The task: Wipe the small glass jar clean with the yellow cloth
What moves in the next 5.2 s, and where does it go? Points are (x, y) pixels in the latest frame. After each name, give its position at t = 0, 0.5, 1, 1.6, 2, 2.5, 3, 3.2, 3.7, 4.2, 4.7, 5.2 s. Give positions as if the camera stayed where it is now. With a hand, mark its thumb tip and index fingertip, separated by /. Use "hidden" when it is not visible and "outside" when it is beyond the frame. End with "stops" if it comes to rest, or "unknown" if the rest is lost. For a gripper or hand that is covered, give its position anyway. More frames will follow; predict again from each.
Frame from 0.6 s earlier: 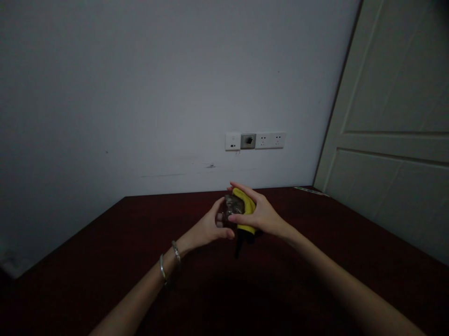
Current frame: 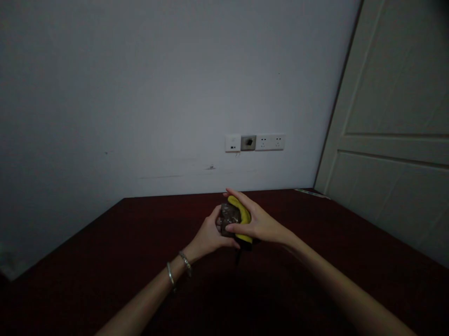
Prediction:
small faceted glass jar: (230, 219) (232, 221) (232, 224) (232, 225) (230, 226) (233, 225) (232, 226) (231, 227) (232, 227) (233, 229) (227, 228) (221, 223)
yellow cloth: (243, 217) (246, 233) (248, 233) (247, 234) (247, 241) (249, 235) (250, 236) (249, 240) (251, 240) (251, 237) (242, 221) (234, 206)
left hand: (241, 248)/(232, 210) (242, 245)/(234, 210) (245, 243)/(235, 210) (246, 243)/(235, 208) (246, 243)/(235, 209) (247, 246)/(237, 209) (247, 248)/(235, 208) (248, 245)/(236, 209) (248, 245)/(234, 208) (247, 252)/(235, 208) (244, 236)/(234, 213) (240, 230)/(234, 209)
right hand: (227, 231)/(225, 189) (237, 206)/(223, 198) (233, 205)/(222, 202) (232, 205)/(221, 203) (233, 211)/(221, 207) (235, 202)/(224, 201) (234, 203)/(223, 203) (235, 211)/(221, 207) (234, 207)/(223, 205) (236, 202)/(224, 202) (233, 222)/(218, 216) (231, 227)/(215, 220)

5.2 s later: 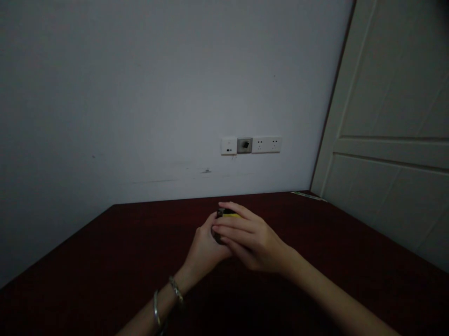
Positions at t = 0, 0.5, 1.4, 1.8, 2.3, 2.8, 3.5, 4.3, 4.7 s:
small faceted glass jar: (217, 233) (227, 230) (231, 236) (229, 239) (235, 242) (233, 222) (231, 223) (229, 228) (229, 240)
yellow cloth: (232, 217) (248, 249) (251, 251) (250, 258) (257, 248) (252, 233) (247, 226) (248, 226) (251, 248)
left hand: (239, 241)/(231, 217) (247, 246)/(235, 221) (252, 261)/(237, 220) (247, 254)/(234, 217) (249, 271)/(234, 216) (250, 246)/(240, 219) (235, 241)/(238, 227) (243, 262)/(231, 218) (250, 269)/(235, 213)
right hand: (228, 241)/(211, 233) (239, 223)/(225, 217) (240, 221)/(226, 213) (234, 225)/(220, 219) (234, 207)/(223, 210) (244, 206)/(231, 188) (228, 243)/(227, 189) (224, 250)/(225, 193) (237, 228)/(221, 216)

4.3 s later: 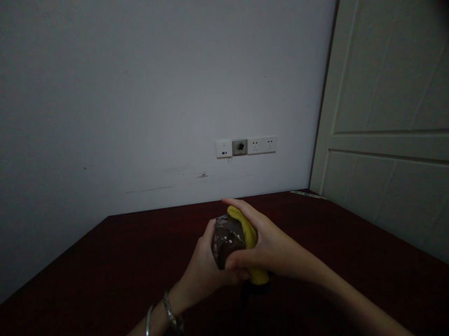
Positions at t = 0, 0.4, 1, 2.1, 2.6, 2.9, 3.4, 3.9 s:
small faceted glass jar: (229, 240) (230, 252) (229, 254) (239, 254) (241, 260) (224, 254) (222, 245) (230, 251)
yellow cloth: (249, 237) (254, 264) (254, 267) (262, 267) (268, 267) (237, 222) (235, 214) (254, 265)
left hand: (246, 277)/(230, 227) (254, 285)/(234, 221) (251, 280)/(232, 222) (257, 292)/(235, 222) (258, 296)/(239, 229) (250, 266)/(234, 220) (240, 255)/(225, 217) (254, 281)/(237, 221)
right hand: (224, 267)/(222, 200) (237, 242)/(218, 229) (234, 235)/(216, 227) (240, 218)/(225, 217) (239, 235)/(223, 234) (234, 258)/(212, 247) (228, 239)/(212, 234) (236, 233)/(219, 223)

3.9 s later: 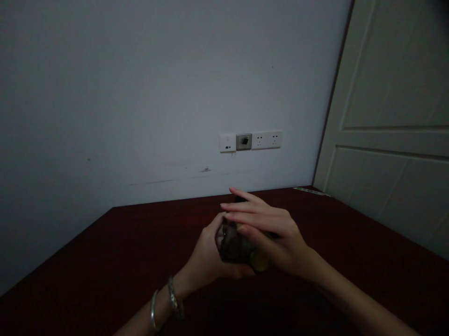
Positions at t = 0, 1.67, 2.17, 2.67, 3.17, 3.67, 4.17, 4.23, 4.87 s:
small faceted glass jar: (234, 245) (235, 237) (235, 236) (228, 240) (226, 235) (235, 229) (231, 222) (231, 222) (229, 227)
yellow cloth: (260, 260) (264, 254) (261, 252) (240, 210) (239, 211) (256, 249) (250, 231) stops
left hand: (257, 275)/(241, 216) (253, 254)/(240, 224) (252, 258)/(237, 222) (255, 252)/(240, 220) (253, 246)/(240, 222) (252, 250)/(243, 229) (247, 239)/(241, 222) (246, 245)/(240, 220) (247, 274)/(228, 199)
right hand: (241, 228)/(224, 218) (240, 227)/(225, 220) (235, 215)/(225, 210) (234, 235)/(218, 228) (234, 236)/(217, 232) (245, 214)/(229, 201) (231, 255)/(234, 196) (231, 253)/(234, 195) (228, 248)/(232, 188)

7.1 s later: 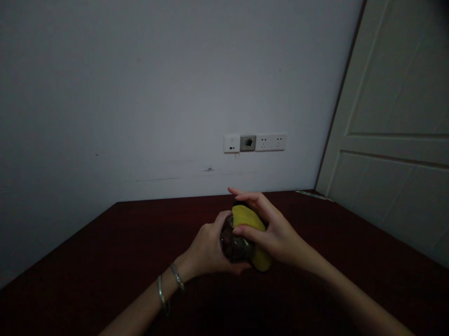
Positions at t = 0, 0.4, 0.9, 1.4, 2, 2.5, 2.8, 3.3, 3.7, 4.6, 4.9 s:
small faceted glass jar: (236, 243) (229, 242) (229, 243) (223, 238) (224, 235) (225, 234) (239, 241) (236, 234) (233, 230) (232, 236) (238, 235)
yellow cloth: (253, 227) (247, 229) (245, 229) (239, 233) (244, 235) (247, 234) (257, 239) (253, 234) (251, 235) (243, 225) (254, 227)
left hand: (249, 267)/(237, 217) (246, 262)/(233, 217) (245, 260)/(233, 220) (242, 255)/(234, 218) (248, 258)/(237, 216) (252, 259)/(239, 217) (258, 274)/(243, 220) (258, 255)/(242, 225) (256, 250)/(240, 219) (253, 254)/(237, 225) (254, 254)/(239, 225)
right hand: (236, 230)/(235, 202) (234, 240)/(241, 236) (233, 241)/(235, 241) (231, 242)/(231, 242) (237, 245)/(238, 245) (240, 243)/(242, 244) (245, 223)/(250, 225) (249, 223)/(249, 227) (243, 222)/(245, 226) (239, 235)/(234, 238) (241, 219)/(239, 222)

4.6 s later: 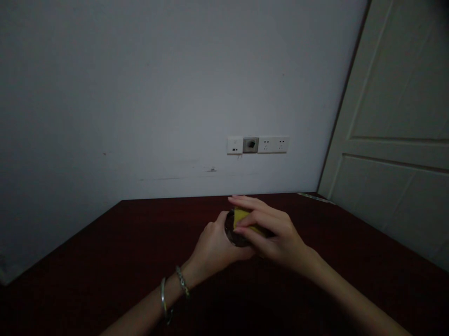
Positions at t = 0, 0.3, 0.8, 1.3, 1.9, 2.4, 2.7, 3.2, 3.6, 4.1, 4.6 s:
small faceted glass jar: (234, 232) (240, 231) (240, 226) (236, 225) (241, 224) (238, 227) (239, 235) (239, 236) (228, 235) (229, 231) (233, 228)
yellow cloth: (245, 220) (255, 223) (263, 218) (256, 222) (260, 210) (257, 217) (262, 228) (262, 237) (244, 215) (256, 235) (258, 235)
left hand: (254, 250)/(239, 223) (254, 249)/(241, 223) (259, 242)/(246, 220) (252, 229)/(249, 230) (256, 265)/(233, 196) (256, 264)/(240, 211) (257, 265)/(241, 215) (258, 271)/(240, 212) (255, 256)/(237, 215) (249, 243)/(233, 213) (252, 246)/(236, 214)
right hand: (241, 230)/(236, 232) (243, 215)/(241, 218) (249, 241)/(236, 198) (236, 258)/(234, 193) (238, 231)/(241, 184) (238, 234)/(235, 188) (255, 240)/(235, 208) (247, 212)/(237, 209) (245, 235)/(230, 225) (241, 225)/(228, 220) (244, 212)/(236, 207)

